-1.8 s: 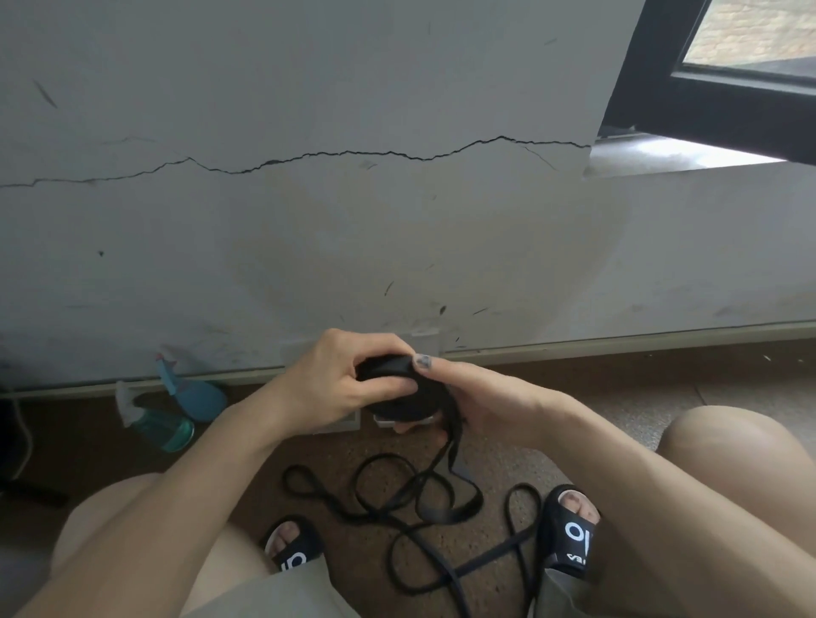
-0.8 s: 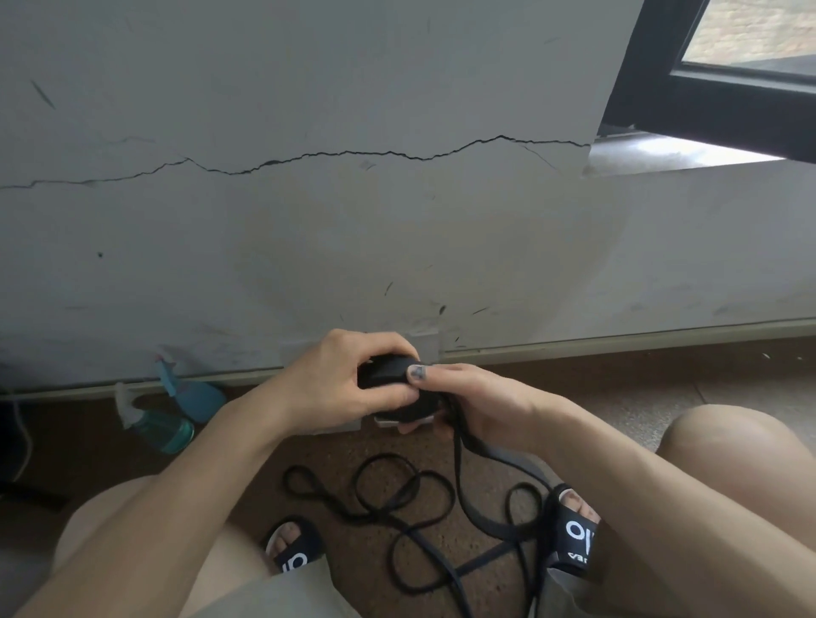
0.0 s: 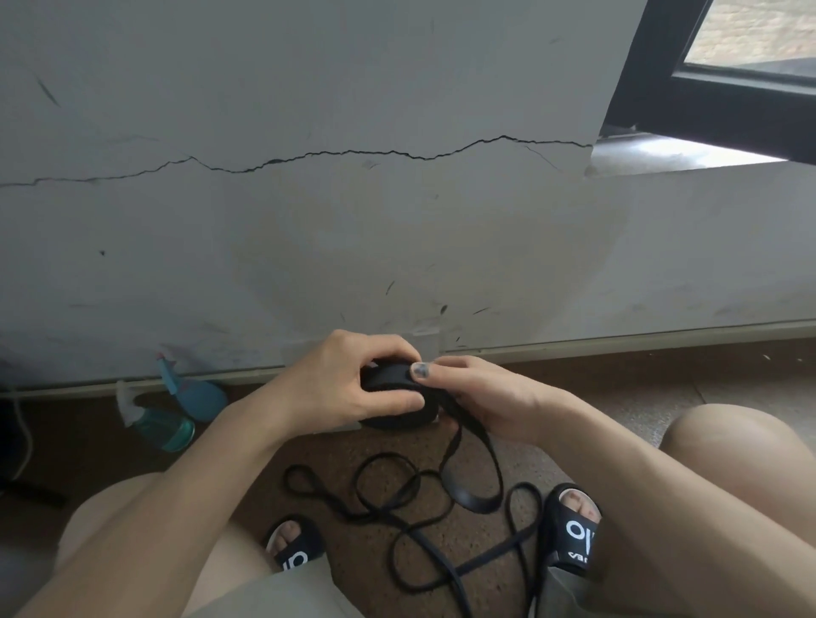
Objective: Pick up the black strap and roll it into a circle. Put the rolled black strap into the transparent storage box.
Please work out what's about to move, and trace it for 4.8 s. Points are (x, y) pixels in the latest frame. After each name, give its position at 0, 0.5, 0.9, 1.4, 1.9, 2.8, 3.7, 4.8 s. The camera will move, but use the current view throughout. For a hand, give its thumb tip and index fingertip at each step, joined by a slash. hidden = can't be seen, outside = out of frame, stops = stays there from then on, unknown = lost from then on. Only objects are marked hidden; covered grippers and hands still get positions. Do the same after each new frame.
wide black strap roll: (400, 387) (402, 403) (386, 371) (393, 404) (399, 389) (388, 397) (358, 333) (316, 400)
left hand: (419, 393)/(421, 374) (422, 399)/(426, 389) (397, 348)/(401, 341) (421, 400)/(422, 385) (418, 401)/(424, 380) (413, 385)/(415, 366) (358, 285)/(369, 294) (313, 408)/(303, 392)
right hand: (407, 369)/(402, 392) (403, 375)/(399, 397) (432, 346)/(415, 360) (401, 375)/(407, 404) (405, 368)/(410, 392) (411, 368)/(405, 394) (402, 307)/(393, 301) (336, 391)/(340, 390)

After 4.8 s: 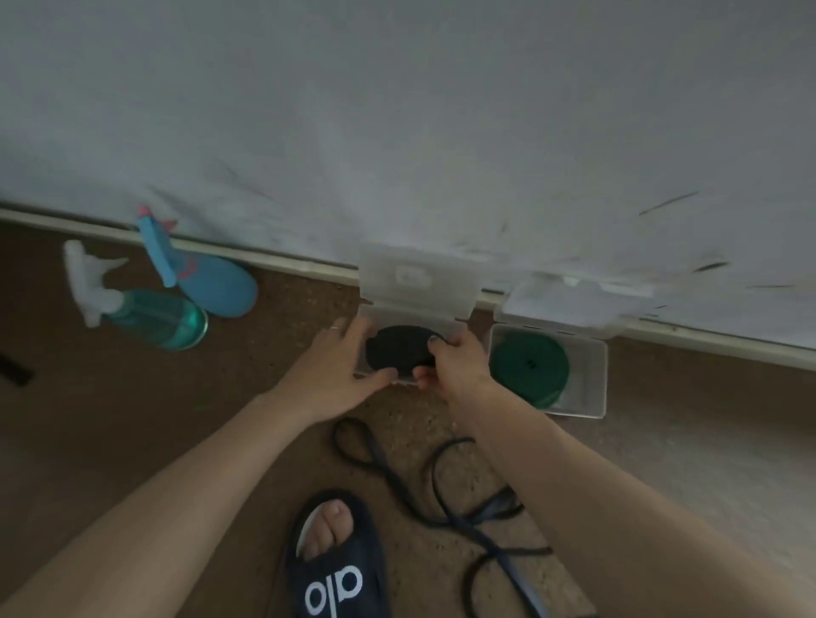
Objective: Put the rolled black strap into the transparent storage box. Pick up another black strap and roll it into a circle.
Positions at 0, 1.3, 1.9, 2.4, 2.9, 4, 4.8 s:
thin black strap: (462, 525) (462, 525) (462, 525) (462, 525) (444, 508) outside outside
left hand: (401, 368)/(383, 330) (399, 370)/(406, 341) (391, 364)/(409, 350) (381, 372)/(391, 355) (432, 453)/(444, 447) unknown
right hand: (432, 337)/(435, 334) (424, 367)/(428, 364) (424, 365)/(431, 373) (422, 365)/(442, 340) (448, 515)/(454, 490) unknown

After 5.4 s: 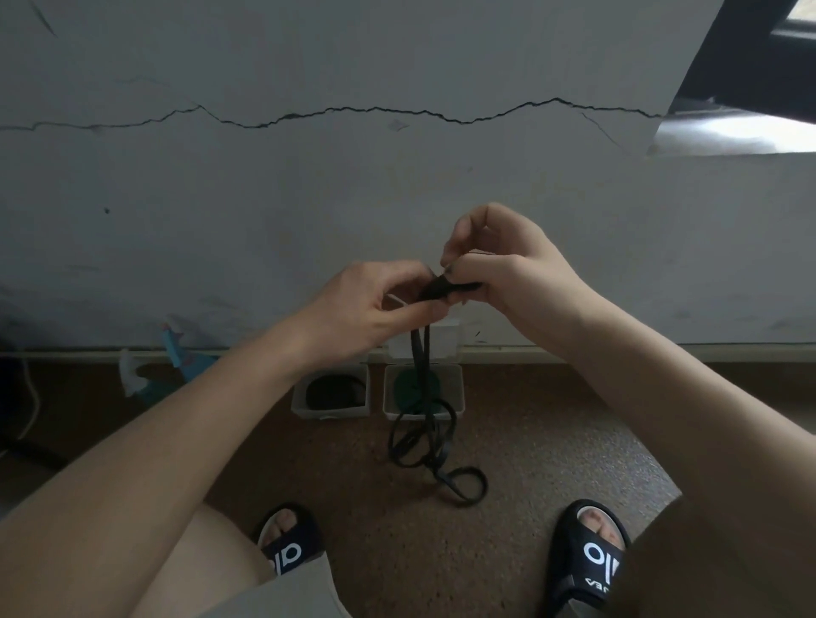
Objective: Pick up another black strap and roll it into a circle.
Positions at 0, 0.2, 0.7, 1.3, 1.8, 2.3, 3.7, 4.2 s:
thin black strap: (430, 294) (422, 290) (416, 304) (446, 294) (433, 272) (396, 318) (390, 314) (427, 282)
left hand: (440, 307)/(445, 296) (429, 302)/(436, 291) (422, 315)/(429, 296) (451, 345)/(444, 350) (410, 301)/(419, 295) (413, 330)/(421, 320) (402, 329)/(400, 320) (419, 329)/(418, 323)
right hand: (451, 272)/(456, 249) (457, 263)/(460, 243) (422, 277)/(428, 292) (485, 211)/(484, 210) (526, 230)/(525, 236) (409, 280)/(394, 296) (407, 281)/(402, 287) (469, 223)/(460, 227)

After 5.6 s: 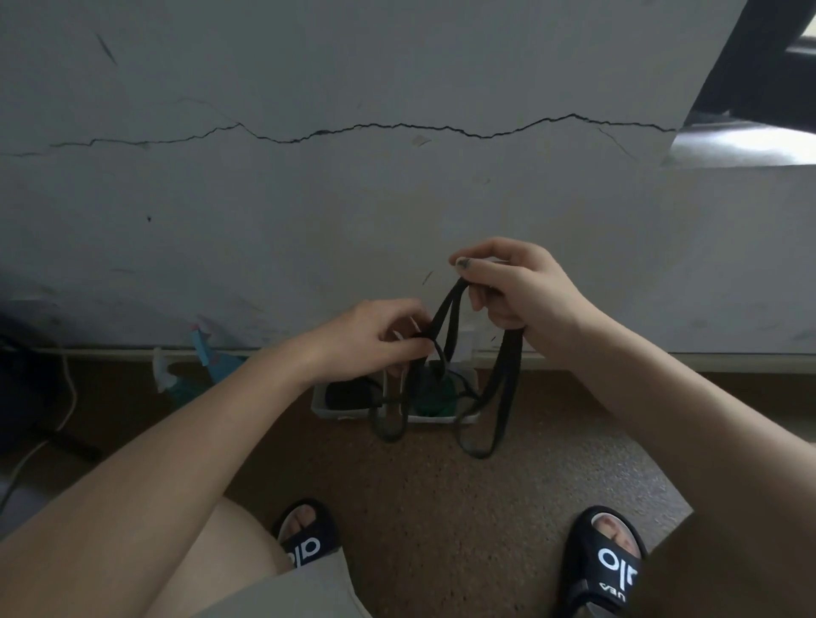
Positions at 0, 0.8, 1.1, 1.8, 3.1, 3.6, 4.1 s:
left hand: (429, 342)/(434, 333) (433, 376)/(467, 325) (448, 356)/(448, 368) (364, 436)/(369, 395) (455, 326)/(462, 321) (447, 335)/(428, 343) (425, 296)/(440, 327)
right hand: (461, 265)/(453, 266) (452, 269)/(437, 274) (465, 255)/(449, 260) (491, 235)/(476, 237) (470, 266)/(453, 272) (462, 286)/(455, 298) (471, 278)/(472, 294)

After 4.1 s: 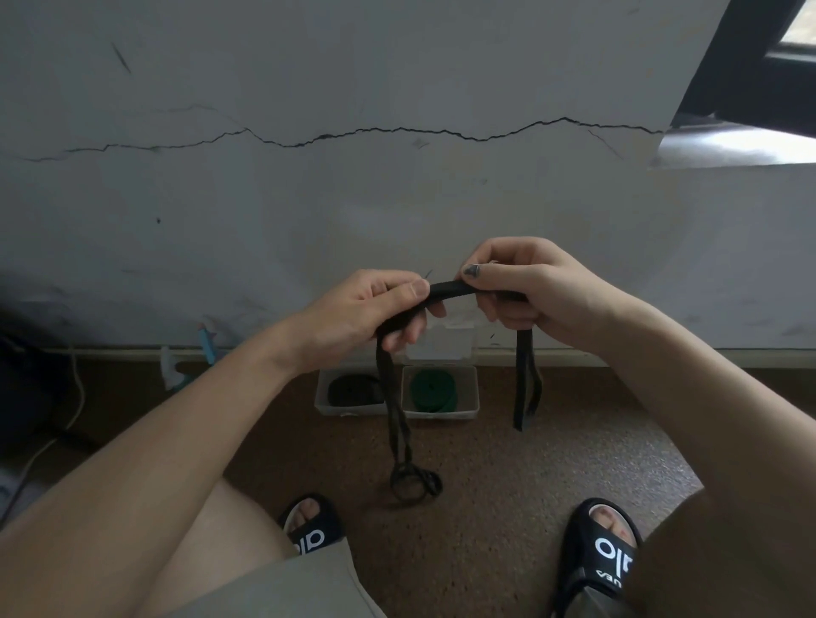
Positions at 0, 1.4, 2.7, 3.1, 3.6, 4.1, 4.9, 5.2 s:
thin black strap: (442, 291) (445, 313) (437, 297) (441, 292) (443, 295) (444, 283) (420, 331) (440, 311)
left hand: (425, 289)/(440, 318) (431, 319)/(429, 337) (423, 319)/(430, 304) (428, 317)/(420, 304) (432, 315)/(413, 309) (434, 305)/(423, 303) (423, 311)/(426, 302) (427, 322)/(431, 319)
right hand: (468, 272)/(469, 287) (449, 290)/(443, 319) (453, 265)/(480, 298) (459, 260)/(478, 293) (462, 255)/(485, 291) (469, 246)/(453, 287) (433, 306)/(452, 332) (448, 280)/(470, 308)

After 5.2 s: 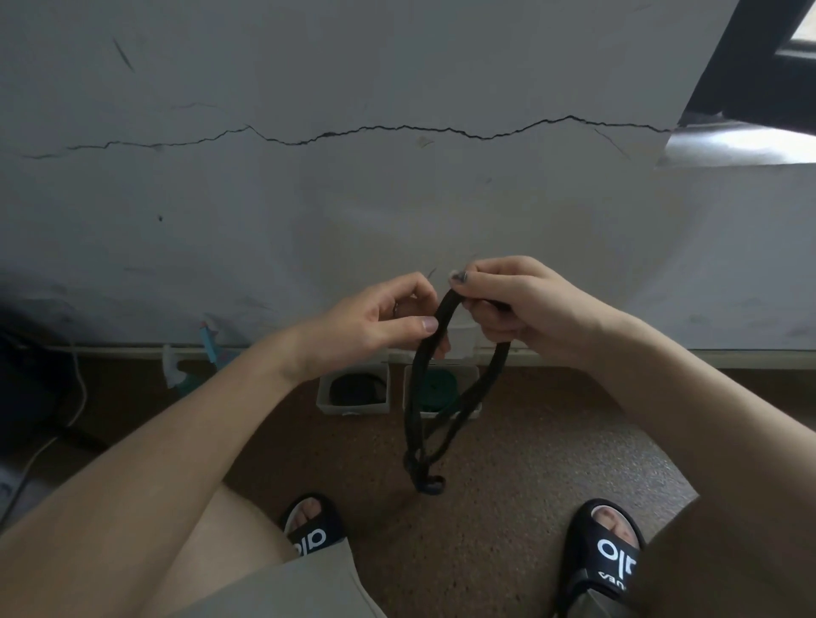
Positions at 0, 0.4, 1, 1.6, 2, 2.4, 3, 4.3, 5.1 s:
thin black strap: (444, 312) (452, 311) (438, 316) (442, 311) (440, 296) (442, 306) (437, 309) (429, 329) (436, 331)
left hand: (431, 323)/(434, 320) (438, 320)/(428, 313) (431, 337)/(431, 323) (445, 332)/(432, 321) (443, 316)/(431, 307) (433, 325)/(428, 305) (443, 321)/(430, 298) (424, 339)/(419, 336) (425, 335)/(420, 325)
right hand: (453, 280)/(475, 309) (463, 291)/(462, 326) (446, 296)/(458, 330) (456, 286)/(452, 322) (457, 278)/(449, 313) (470, 278)/(476, 305) (444, 285)/(455, 321) (438, 315)/(448, 349) (451, 339)/(464, 348)

